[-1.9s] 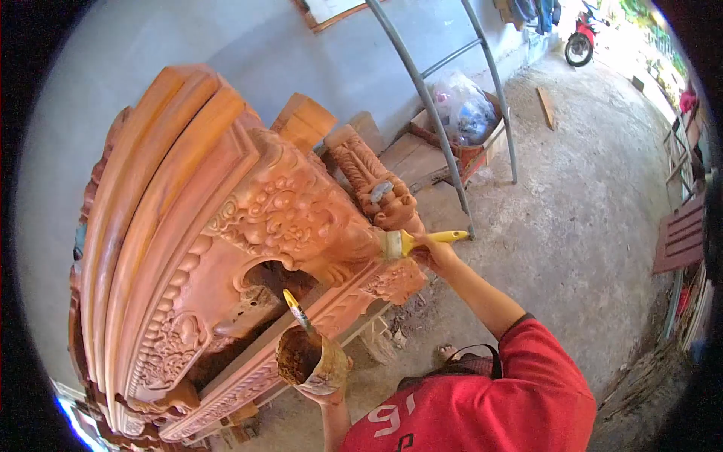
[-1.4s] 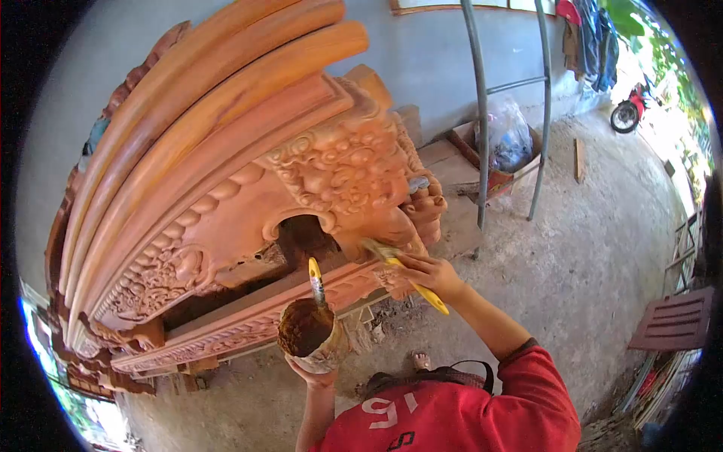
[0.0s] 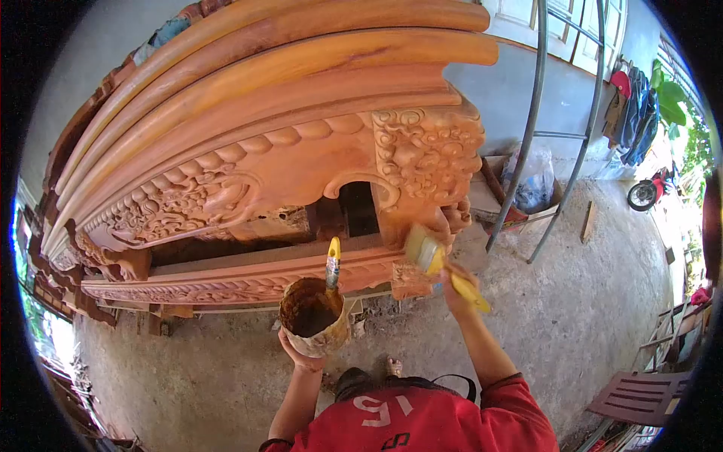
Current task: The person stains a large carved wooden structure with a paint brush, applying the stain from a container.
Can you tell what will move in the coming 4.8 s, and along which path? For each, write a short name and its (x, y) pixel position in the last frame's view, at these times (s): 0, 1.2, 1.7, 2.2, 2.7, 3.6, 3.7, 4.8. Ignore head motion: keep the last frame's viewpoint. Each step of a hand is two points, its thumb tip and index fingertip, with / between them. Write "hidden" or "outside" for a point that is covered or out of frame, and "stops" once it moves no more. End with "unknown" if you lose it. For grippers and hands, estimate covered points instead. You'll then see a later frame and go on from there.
wide yellow-handled paint brush: (441, 263) (409, 276) (405, 276) (388, 285) (263, 329) (156, 438) (158, 439) (79, 268)
stain container: (314, 318) (314, 314) (303, 322) (300, 330) (250, 377) outside outside (106, 375)
small stained yellow-tipped brush: (332, 266) (335, 262) (316, 270) (317, 279) (235, 354) (153, 427) (153, 424) (98, 353)
left hand: (283, 328)/(299, 309) (284, 325)/(302, 306) (272, 335)/(290, 313) (267, 345)/(284, 323) (231, 395)/(236, 372) outside outside (105, 389)/(106, 376)
right hand: (442, 273)/(443, 265) (403, 279)/(404, 269) (407, 285)/(403, 276) (400, 284)/(401, 269) (269, 327)/(267, 314) (154, 439)/(156, 437) (156, 440)/(157, 438) (77, 271)/(79, 261)

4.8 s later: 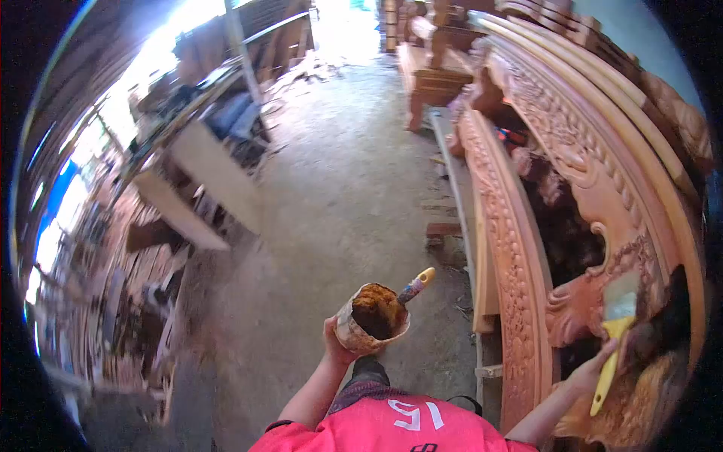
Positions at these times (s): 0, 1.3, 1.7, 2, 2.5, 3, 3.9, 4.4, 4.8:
wide yellow-handled paint brush: (616, 333) (556, 340) (613, 316) (580, 322) (620, 351) (629, 365) (614, 352) (578, 336) (573, 338)
stain container: (372, 320) (437, 251) (453, 257) (463, 251) (456, 250) (454, 229) (500, 233) (500, 226) (507, 209)
small stained yellow-tipped brush: (415, 287) (484, 245) (499, 254) (508, 250) (502, 249) (497, 223) (537, 233) (537, 244) (542, 223)
left hand: (335, 317)/(365, 305) (412, 226)/(440, 233) (432, 233)/(456, 242) (444, 228)/(472, 242) (436, 222)/(461, 234) (430, 204)/(459, 213) (481, 208)/(501, 217) (489, 194)/(505, 213) (496, 186)/(514, 205)
right hand: (615, 340)/(626, 333) (552, 339)/(555, 331) (600, 324)/(604, 311) (570, 326)/(576, 315) (612, 353)/(619, 346) (623, 367)/(630, 359) (607, 352)/(610, 350) (572, 338)/(581, 339) (572, 340)/(577, 348)

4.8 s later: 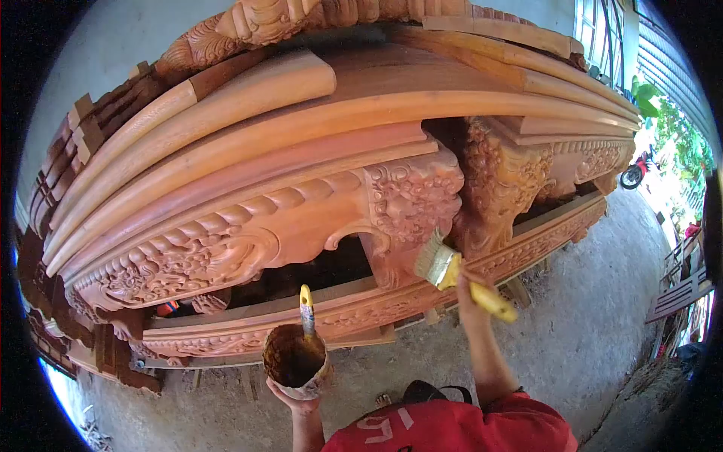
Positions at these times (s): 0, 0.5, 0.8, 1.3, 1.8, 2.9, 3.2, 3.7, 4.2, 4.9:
wide yellow-handled paint brush: (459, 275) (474, 262) (451, 279) (459, 277) (467, 267) (428, 302) (447, 277) (437, 283) (403, 293) (437, 287)
stain container: (296, 360) (299, 344) (298, 344) (296, 346) (303, 351) (314, 356) (315, 355) (321, 352) (325, 349) (333, 344)
small stained yellow-tipped brush: (307, 312) (318, 293) (318, 294) (317, 296) (326, 300) (339, 307) (338, 308) (345, 301) (347, 297) (358, 296)
left hand: (270, 377)/(288, 350) (265, 357)/(283, 333) unknown
right hand: (462, 277)/(469, 268) (485, 261)/(483, 253) (453, 277)/(452, 273) (456, 282)/(457, 269) (465, 275)/(468, 259) (427, 301)/(428, 291) (445, 285)/(449, 270) (433, 290)/(437, 275) (402, 302)/(396, 288) (432, 296)/(435, 283)

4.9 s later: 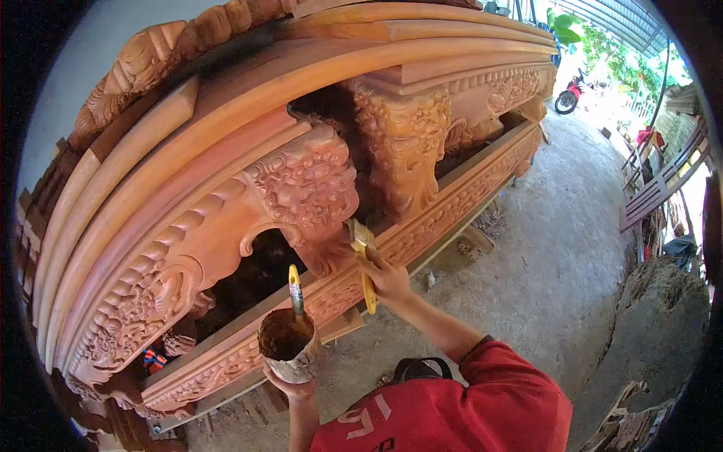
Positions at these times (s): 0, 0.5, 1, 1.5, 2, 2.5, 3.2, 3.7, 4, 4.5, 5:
wide yellow-handled paint brush: (365, 260) (376, 259) (372, 268) (386, 256) (279, 251) (336, 130) (290, 173) (185, 259) (127, 361) (171, 308) (151, 376)
stain container: (289, 345) (287, 341) (270, 344) (277, 347) (253, 376) (234, 414) (251, 449) outside outside outside outside
small stained yellow-tipped brush: (296, 292) (294, 286) (269, 292) (280, 294) (241, 321) (208, 367) (212, 409) (226, 419) (185, 432) (160, 423) (185, 428)
left hand: (265, 364)/(278, 338) (257, 360)/(271, 335) (247, 363)/(255, 341) (250, 370)/(260, 345) (236, 399)/(240, 374) (225, 440)/(220, 413) outside/(236, 450) outside/(236, 443) outside outside/(171, 447) outside/(184, 435)
right hand: (363, 270)/(361, 256) (381, 260)/(378, 255) (379, 276)/(375, 268) (383, 266)/(383, 258) (275, 253)/(258, 235) (330, 127)/(339, 109) (285, 178)/(281, 143) (196, 270)/(169, 258) (131, 361)/(116, 356) (164, 308)/(169, 290) (154, 377)/(145, 372)

